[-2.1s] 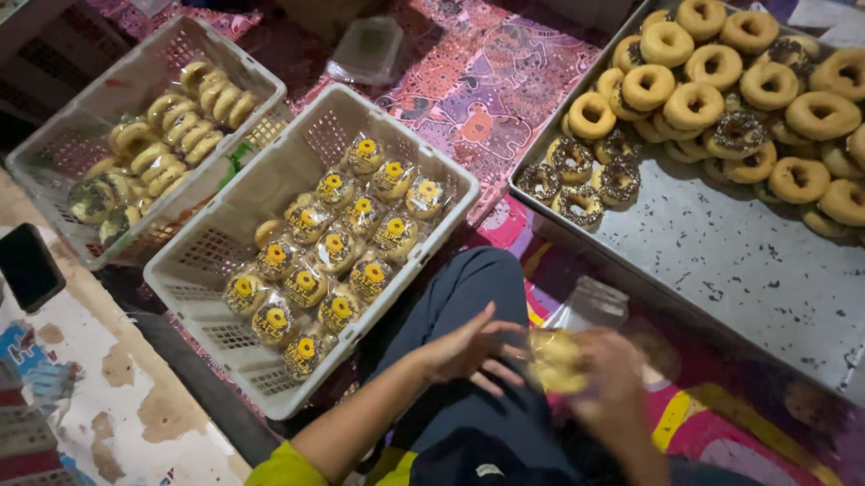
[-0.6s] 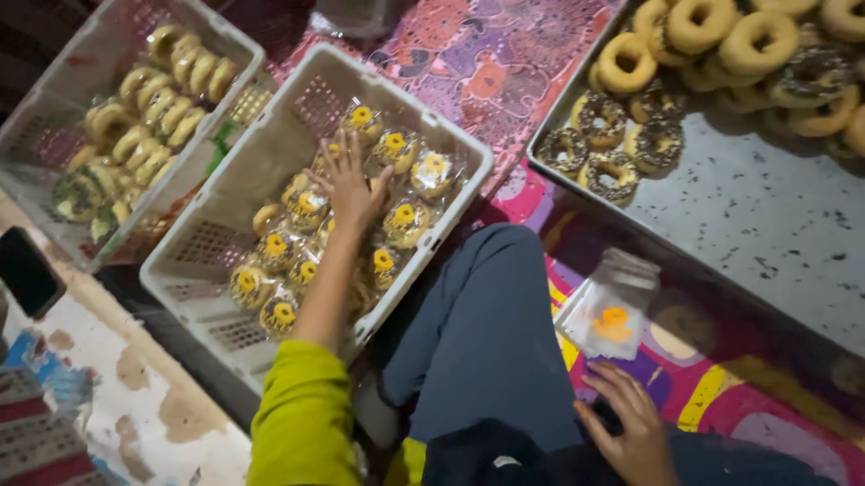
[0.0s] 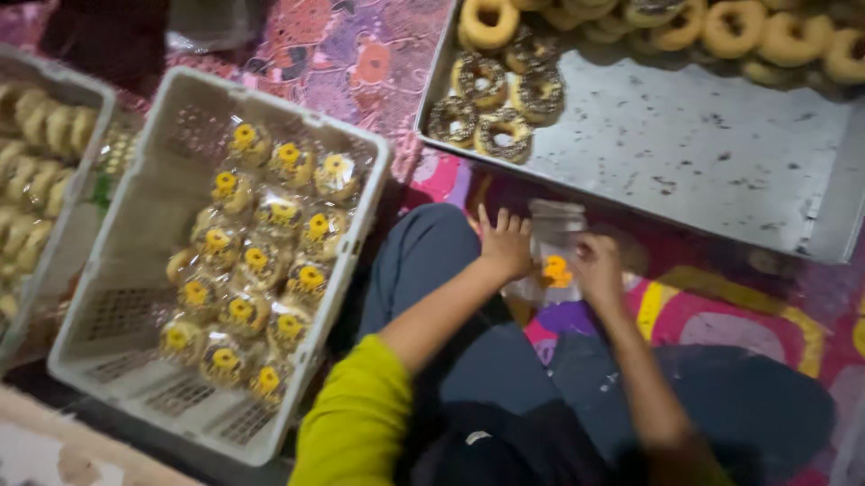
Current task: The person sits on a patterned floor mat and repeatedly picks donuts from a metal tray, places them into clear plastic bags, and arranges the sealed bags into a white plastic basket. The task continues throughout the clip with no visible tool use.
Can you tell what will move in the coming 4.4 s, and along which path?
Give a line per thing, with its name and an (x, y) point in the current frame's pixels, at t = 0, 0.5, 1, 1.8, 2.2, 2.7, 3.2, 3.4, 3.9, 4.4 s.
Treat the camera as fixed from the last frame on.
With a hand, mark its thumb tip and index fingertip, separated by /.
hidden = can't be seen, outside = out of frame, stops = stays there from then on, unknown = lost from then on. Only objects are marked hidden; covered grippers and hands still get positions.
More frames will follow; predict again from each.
chocolate sprinkle donut: (539, 94) (539, 94) (539, 94) (553, 259) (557, 269) (549, 302) (558, 372) (552, 387) (537, 387) (444, 269)
clear plastic bag with yellow logo: (556, 257) (543, 262) (440, 214) (514, 238) (522, 255) (545, 294) (556, 387) (550, 400) (534, 400) (441, 274)
left hand: (535, 271)/(526, 226) (524, 252)/(507, 215) (421, 198)/(450, 187) (478, 212)/(510, 204) (542, 243)/(555, 232) (544, 286)/(542, 266) (555, 358)/(562, 357) (549, 384)/(559, 371) (546, 390)/(573, 375) (424, 303)/(423, 297)
right hand: (568, 258)/(574, 243) (541, 244)/(539, 236) (548, 151)/(575, 74) (552, 301)/(638, 234) (559, 320)/(650, 260) (578, 325)/(587, 305) (568, 367)/(569, 347) (592, 361)/(602, 342) (543, 390)/(532, 356) (482, 282)/(479, 276)

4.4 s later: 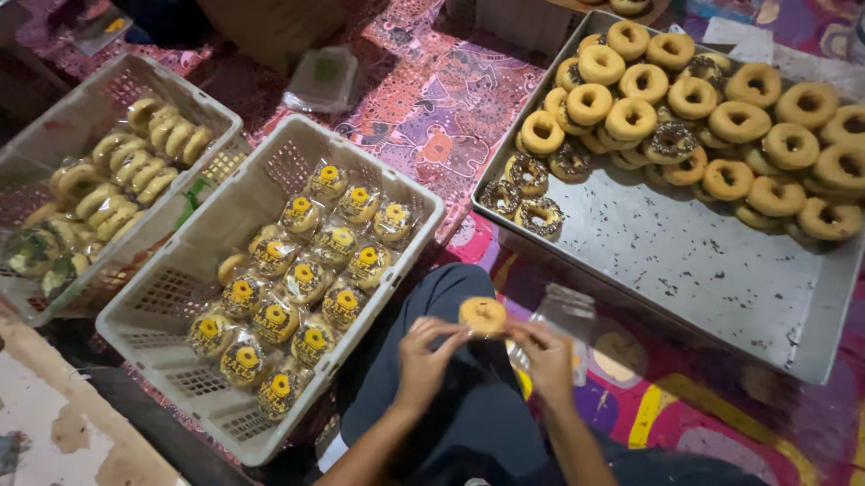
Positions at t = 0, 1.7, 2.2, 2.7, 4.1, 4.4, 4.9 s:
chocolate sprinkle donut: (482, 316) (643, 366) stops
chocolate sprinkle donut: (538, 217) (538, 217) (554, 216) (570, 316) (557, 462) (562, 411) (487, 359)
clear plastic bag with yellow logo: (482, 316) (643, 366) stops
clear plastic bag with yellow logo: (565, 324) (547, 321) (486, 259) (545, 291) (557, 459) (565, 406) (488, 359)
left hand: (461, 339)/(461, 335) (531, 295)/(530, 293) (463, 250)/(492, 241) (542, 281)/(562, 278) (573, 436)/(585, 427) (573, 392)/(586, 376) (461, 369)/(456, 363)
right hand: (513, 337)/(509, 332) (539, 376)/(547, 327) (556, 244)/(577, 175) (573, 345)/(656, 294) (620, 458)/(632, 396) (557, 407)/(556, 385) (502, 371)/(501, 373)

